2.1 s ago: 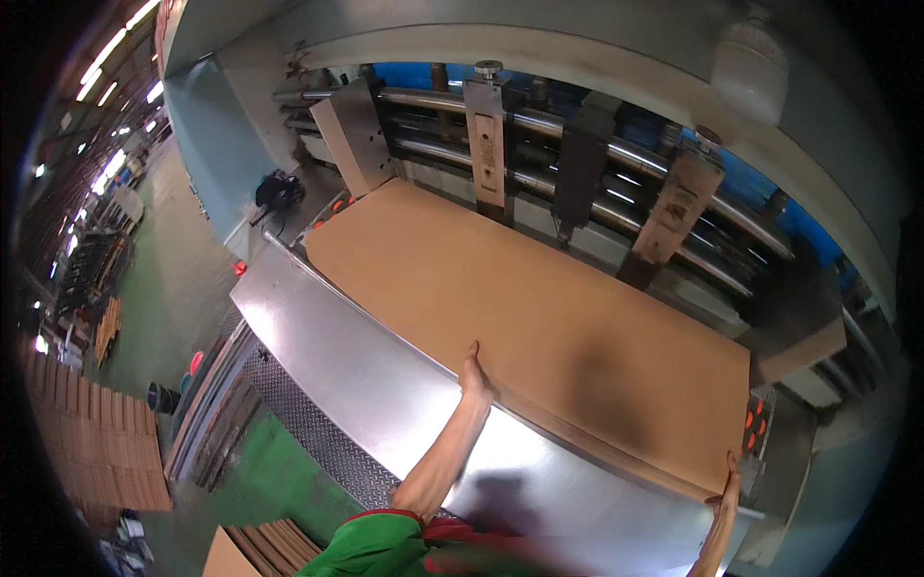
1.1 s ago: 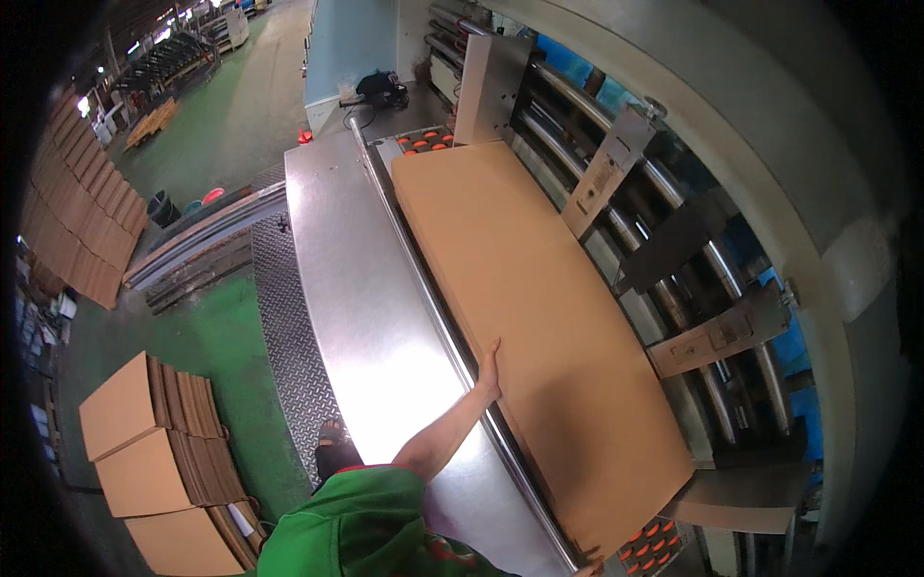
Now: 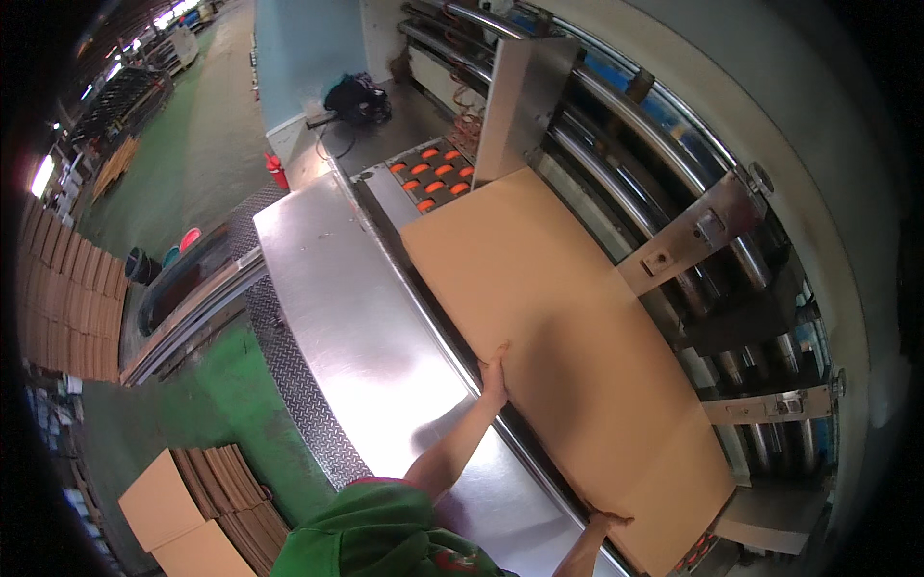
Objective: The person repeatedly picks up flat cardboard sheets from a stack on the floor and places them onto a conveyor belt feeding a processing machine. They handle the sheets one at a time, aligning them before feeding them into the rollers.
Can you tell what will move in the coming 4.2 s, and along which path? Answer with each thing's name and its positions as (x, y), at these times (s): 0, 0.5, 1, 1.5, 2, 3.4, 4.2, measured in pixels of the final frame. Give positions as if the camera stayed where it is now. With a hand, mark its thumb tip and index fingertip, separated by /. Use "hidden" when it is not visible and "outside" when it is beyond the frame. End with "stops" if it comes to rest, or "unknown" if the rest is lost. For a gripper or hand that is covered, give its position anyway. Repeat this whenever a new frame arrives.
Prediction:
stack of brown cardboard sheets: (580, 353) (585, 365) (621, 412) (635, 442) (640, 447) (623, 424) (584, 361)
left hand: (507, 343)/(495, 341) (488, 337)/(493, 334) (509, 350)/(518, 349) (575, 423)/(568, 424) (578, 427)/(570, 420) (532, 418)/(555, 413) (439, 304)/(467, 298)

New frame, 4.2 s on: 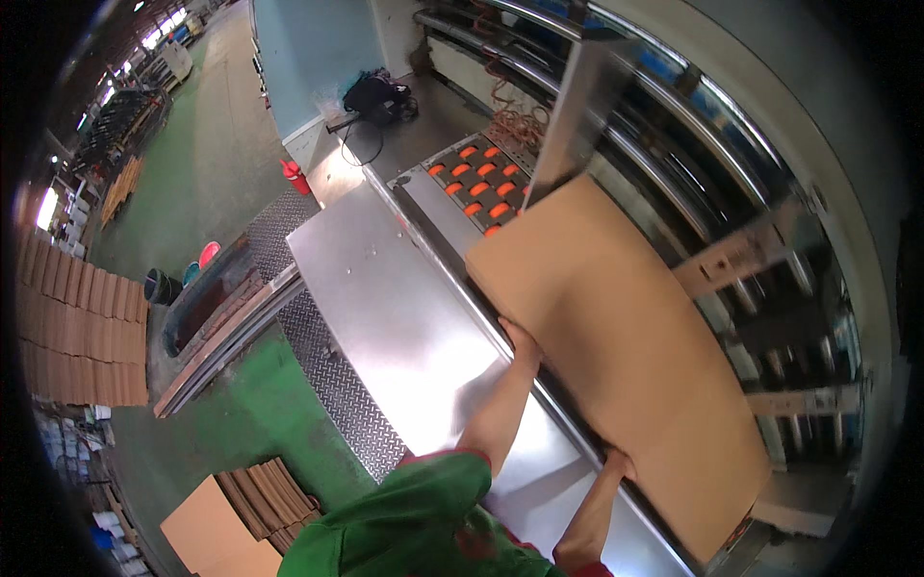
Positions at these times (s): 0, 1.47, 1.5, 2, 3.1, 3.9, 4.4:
stack of brown cardboard sheets: (642, 361) (610, 321) (613, 317) (614, 318) (627, 338) (655, 397) (657, 389)
left hand: (498, 314)/(523, 304) (530, 311)/(522, 306) (536, 313)/(521, 306) (550, 316)/(527, 306) (513, 285)/(514, 301) (544, 319)/(554, 322) (553, 306)/(567, 317)
right hand: (650, 465)/(639, 448) (481, 279)/(482, 274) (482, 279)/(483, 276) (476, 269)/(481, 277) (554, 357)/(561, 357) (653, 464)/(644, 445) (657, 468)/(650, 443)

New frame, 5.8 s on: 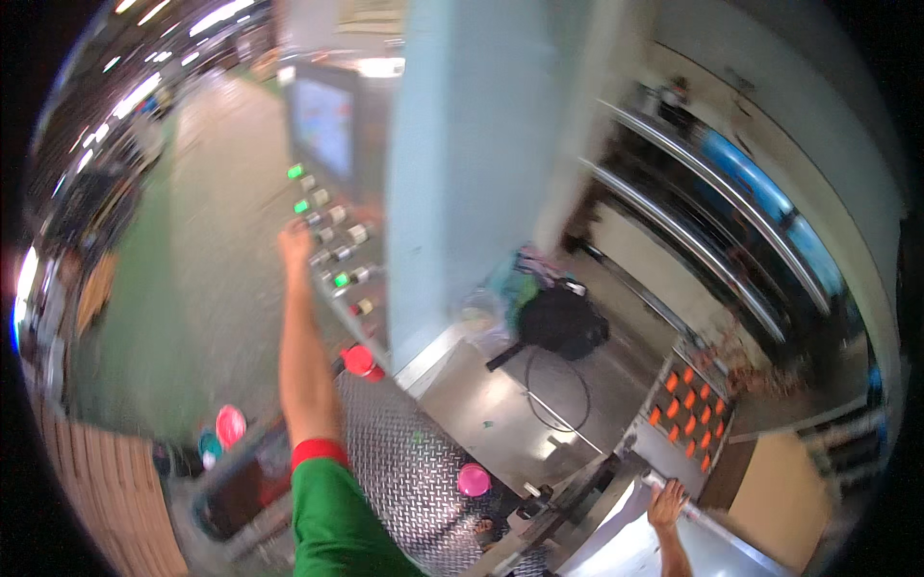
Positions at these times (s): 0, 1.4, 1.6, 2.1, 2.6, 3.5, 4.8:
left hand: (300, 230)/(297, 225) (541, 521)/(538, 518) (543, 534)/(538, 531) outside/(561, 565) outside/(561, 564) unknown
right hand: (652, 488)/(670, 481) (671, 526)/(680, 518) (704, 557)/(711, 553) outside outside outside (781, 544)/(770, 557)

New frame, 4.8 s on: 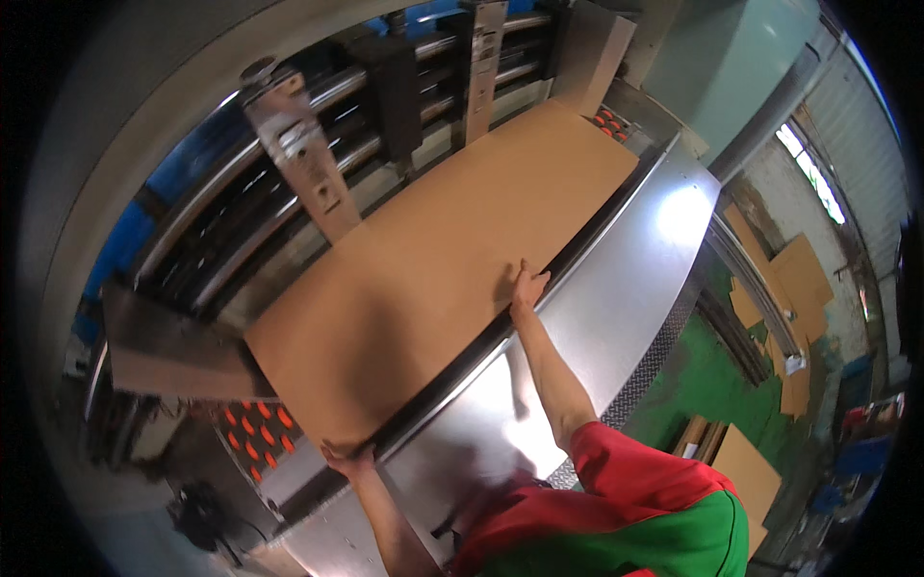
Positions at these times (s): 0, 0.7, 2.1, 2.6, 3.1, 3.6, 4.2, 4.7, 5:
stack of brown cardboard sheets: (455, 260) (471, 242) (474, 234) (475, 235) (478, 233) (440, 261) stops
left hand: (317, 449)/(329, 432) (314, 450)/(318, 432) (345, 436)/(317, 435) (313, 446)/(318, 434) (315, 446)/(318, 434) (337, 439)/(349, 421) (328, 482)/(342, 462) outside outside
right hand: (523, 259)/(546, 267) (576, 226)/(559, 234) (571, 230)/(553, 241) (565, 230)/(550, 243) (571, 230)/(558, 235) (556, 242)/(548, 250) (425, 405)/(425, 374) (337, 496)/(334, 470) (310, 497)/(323, 468)

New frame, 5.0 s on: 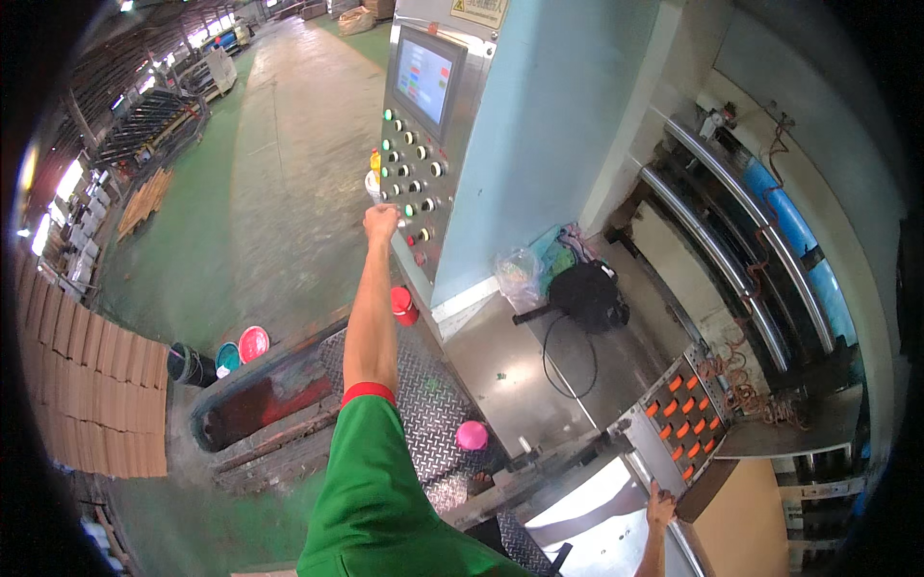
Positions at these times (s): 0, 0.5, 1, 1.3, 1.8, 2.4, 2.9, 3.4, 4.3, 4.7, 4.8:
left hand: (389, 210)/(394, 207) (389, 158)/(386, 159) (372, 285)/(375, 289) (458, 491)/(458, 497) (477, 420)/(478, 423) (578, 561)/(578, 557) outside outside outside outside outside
right hand: (652, 486)/(664, 492) (654, 492)/(667, 501) (649, 491)/(667, 497) (633, 481)/(652, 490) (598, 554)/(594, 549) outside outside outside outside outside outside

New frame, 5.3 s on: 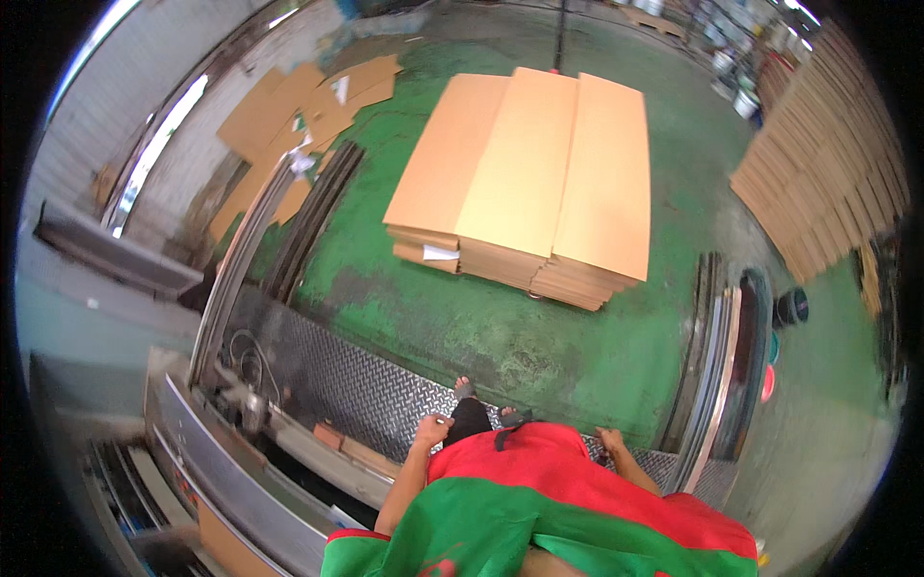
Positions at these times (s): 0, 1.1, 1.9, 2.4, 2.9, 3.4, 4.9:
bundle of brown cardboard sheets: (606, 173) (606, 173) (602, 174) (602, 171) (611, 168) (594, 162) (545, 196)
left hand: (453, 421)/(449, 424) (552, 267)/(546, 266) (576, 259)/(573, 267) (579, 254)/(560, 257) (574, 229)/(569, 243) (512, 190)/(510, 211) (521, 192)/(547, 181)
right hand: (594, 427)/(594, 434) (587, 267)/(579, 285) (582, 264)/(575, 274) (581, 264)/(577, 260) (618, 264)/(610, 281) (589, 223)/(588, 227) (510, 277)/(533, 273)

